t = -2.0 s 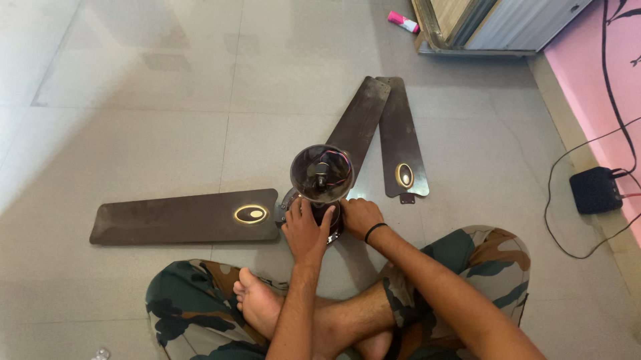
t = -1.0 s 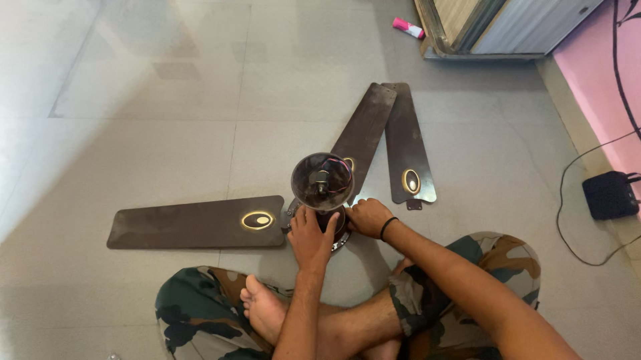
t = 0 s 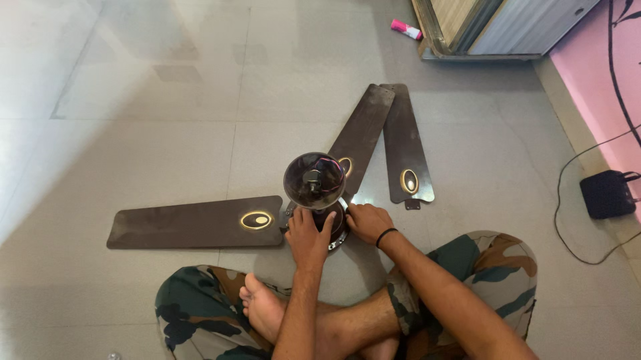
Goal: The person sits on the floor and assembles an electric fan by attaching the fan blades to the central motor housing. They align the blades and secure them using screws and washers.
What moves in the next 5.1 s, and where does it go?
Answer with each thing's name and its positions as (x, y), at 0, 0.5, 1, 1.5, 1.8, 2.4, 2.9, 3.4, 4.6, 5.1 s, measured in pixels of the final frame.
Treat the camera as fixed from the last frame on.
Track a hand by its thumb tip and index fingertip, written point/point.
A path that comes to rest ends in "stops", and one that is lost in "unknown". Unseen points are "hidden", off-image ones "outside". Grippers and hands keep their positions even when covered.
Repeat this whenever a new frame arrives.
brown ceiling fan motor with two attached blades: (319, 216) (317, 215) (316, 215) (316, 215) (316, 216) (314, 216) (313, 217) (312, 218) (307, 219) (301, 213)
right hand: (349, 216)/(354, 215) (345, 215)/(351, 215) (344, 218)/(351, 216) (344, 216)/(350, 216) (344, 213)/(349, 216) (343, 215)/(349, 215) (345, 219)/(349, 212) (344, 216)/(345, 211) (339, 212)/(338, 202) (334, 205)/(336, 199)

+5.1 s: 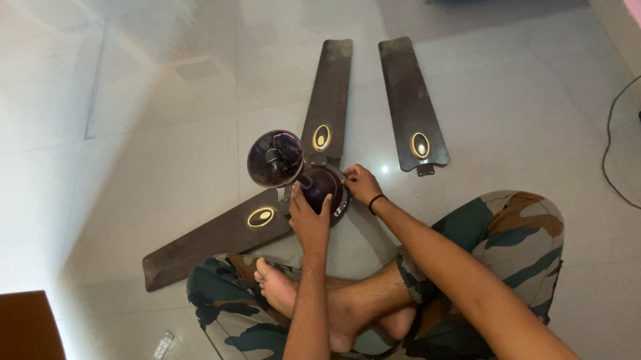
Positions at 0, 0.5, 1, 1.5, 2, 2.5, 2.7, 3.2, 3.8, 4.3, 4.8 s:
brown ceiling fan motor with two attached blades: (317, 192) (314, 189) (308, 185) (306, 185) (299, 177) stops
brown fan blade with gold oval: (412, 104) (412, 104) (412, 104) (412, 104) (412, 104) (412, 104) (412, 104) (412, 107) (405, 113) (395, 116) (403, 123)
left hand: (330, 196)/(296, 182) (329, 193)/(297, 180) (326, 187)/(291, 175) (324, 188)/(288, 177) (338, 222)/(304, 203) (348, 227)/(323, 209) (347, 227)/(326, 211) (347, 229)/(326, 213) (345, 227)/(325, 212) (345, 226)/(325, 211) (339, 219)/(326, 209)
right hand: (343, 181)/(346, 174) (343, 182)/(341, 168) (340, 190)/(341, 173) (337, 187)/(336, 170) (336, 184)/(340, 176) (334, 184)/(337, 175) (333, 184)/(336, 176) (400, 150)/(411, 137) (404, 157)/(437, 145) (402, 146)/(403, 150) (396, 154)/(397, 157)

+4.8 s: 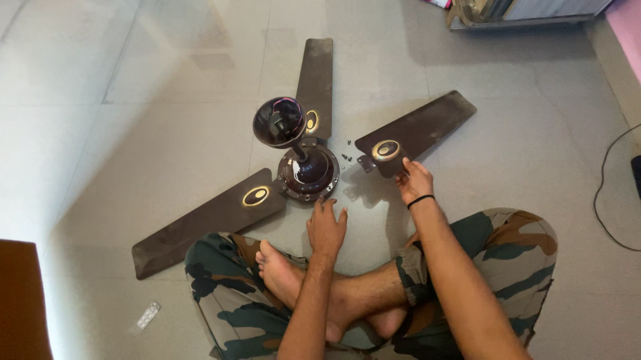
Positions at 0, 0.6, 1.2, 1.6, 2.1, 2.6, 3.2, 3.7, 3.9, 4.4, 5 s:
brown fan blade with gold oval: (416, 133) (413, 186) (416, 196) (423, 202) stops
small metal hand tool: hidden hidden hidden (379, 173) (361, 161) (355, 162) (353, 162) (351, 162) (347, 163) hidden hidden
small metal washer: hidden hidden (342, 162) (342, 162) (342, 162) (342, 162) (342, 162) hidden hidden hidden (354, 188)
left hand: (345, 211)/(333, 200) (340, 203)/(338, 200) (340, 208)/(341, 201) (348, 218)/(343, 212) (354, 224)/(345, 215) (358, 222)/(347, 219) (358, 220)/(349, 216) (358, 220)/(349, 216) (358, 220)/(348, 217) (355, 218)/(347, 214) (345, 203)/(350, 205)
right hand: (406, 160)/(406, 163) (372, 204)/(377, 208) (351, 217)/(351, 218) (369, 174)/(371, 172) (355, 164)/(354, 155) (351, 165)/(351, 161) (361, 160)/(363, 158) (346, 167)/(345, 157) (344, 167)/(342, 158) (348, 167)/(349, 165) (357, 188)/(359, 188)

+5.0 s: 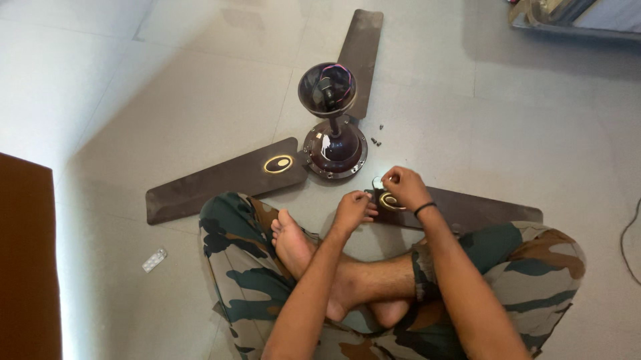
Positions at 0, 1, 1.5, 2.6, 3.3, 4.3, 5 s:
small metal washer: (382, 181) (375, 204) hidden hidden hidden hidden hidden
left hand: (370, 194)/(374, 197) (375, 205)/(373, 208) (344, 165)/(341, 167) (338, 152)/(335, 154) stops
right hand: (385, 182)/(387, 182) (391, 210)/(385, 208) (395, 201)/(397, 195) (380, 161)/(378, 158) (376, 158)/(374, 154) stops

